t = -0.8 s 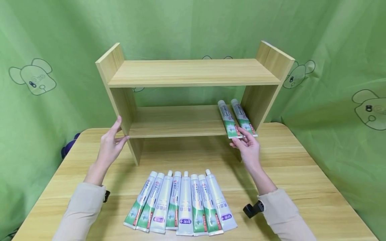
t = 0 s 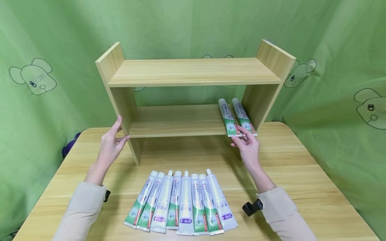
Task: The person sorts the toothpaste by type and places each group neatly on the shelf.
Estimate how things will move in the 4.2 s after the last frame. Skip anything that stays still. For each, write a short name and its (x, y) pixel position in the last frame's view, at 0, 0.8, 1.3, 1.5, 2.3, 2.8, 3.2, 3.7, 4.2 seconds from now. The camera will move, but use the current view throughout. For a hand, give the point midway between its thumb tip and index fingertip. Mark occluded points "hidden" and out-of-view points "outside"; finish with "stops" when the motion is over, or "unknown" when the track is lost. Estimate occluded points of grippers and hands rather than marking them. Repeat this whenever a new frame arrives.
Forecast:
right hand: (243, 132) (243, 131) (244, 131) (244, 132) (251, 139) (248, 148) (242, 155) (237, 164) (232, 171)

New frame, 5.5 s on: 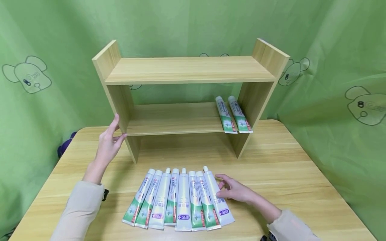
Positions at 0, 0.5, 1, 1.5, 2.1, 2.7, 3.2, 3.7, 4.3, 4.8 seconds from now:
white toothpaste tube with purple label: (217, 197) (217, 197) (217, 197) (217, 197) (218, 195) (220, 183) (230, 173) (238, 163) (254, 135) (258, 119)
right hand: (225, 183) (223, 185) (222, 186) (223, 186) (226, 181) (227, 175) (237, 167) (248, 155) (267, 132) (271, 113)

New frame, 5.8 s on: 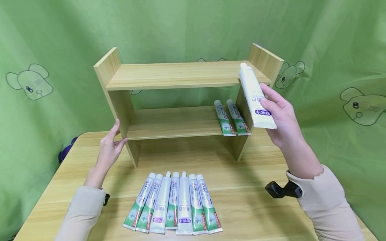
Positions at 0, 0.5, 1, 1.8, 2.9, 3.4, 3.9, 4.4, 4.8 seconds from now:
white toothpaste tube with purple label: (255, 96) (256, 94) (255, 91) (254, 85) (252, 78) (251, 76) (248, 71) (246, 70) (246, 69)
right hand: (269, 92) (271, 90) (270, 88) (269, 84) (270, 86) (266, 85) (265, 81) (263, 78) (263, 77)

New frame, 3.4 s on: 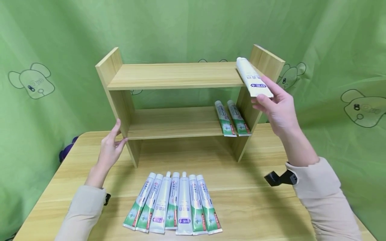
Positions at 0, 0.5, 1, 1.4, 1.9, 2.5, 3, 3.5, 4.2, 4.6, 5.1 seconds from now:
white toothpaste tube with purple label: (252, 77) (249, 72) (248, 71) stops
right hand: (267, 86) (266, 82) (264, 79) (264, 78) (268, 80) (272, 92) (265, 108) (254, 121) (238, 137) (234, 144) (230, 149)

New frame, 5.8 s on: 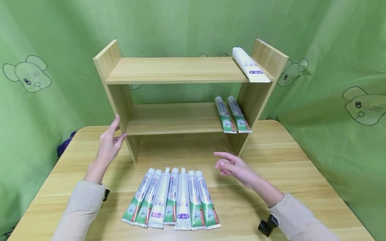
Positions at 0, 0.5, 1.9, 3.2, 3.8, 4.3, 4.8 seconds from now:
right hand: (226, 158) (223, 167) (217, 185) (213, 192) (213, 191) (214, 191) (217, 189)

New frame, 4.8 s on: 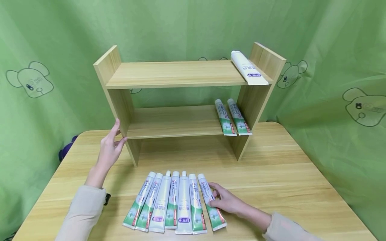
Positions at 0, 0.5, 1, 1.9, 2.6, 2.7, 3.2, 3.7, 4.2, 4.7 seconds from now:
green and white toothpaste tube: (210, 202) (213, 187) (213, 177) (214, 161) (215, 148) (215, 147) (214, 144) (214, 139) (214, 136) (213, 135)
right hand: (217, 192) (220, 179) (223, 171) (226, 161) (228, 150) (228, 150) (227, 146) (226, 146) (225, 145) (226, 143)

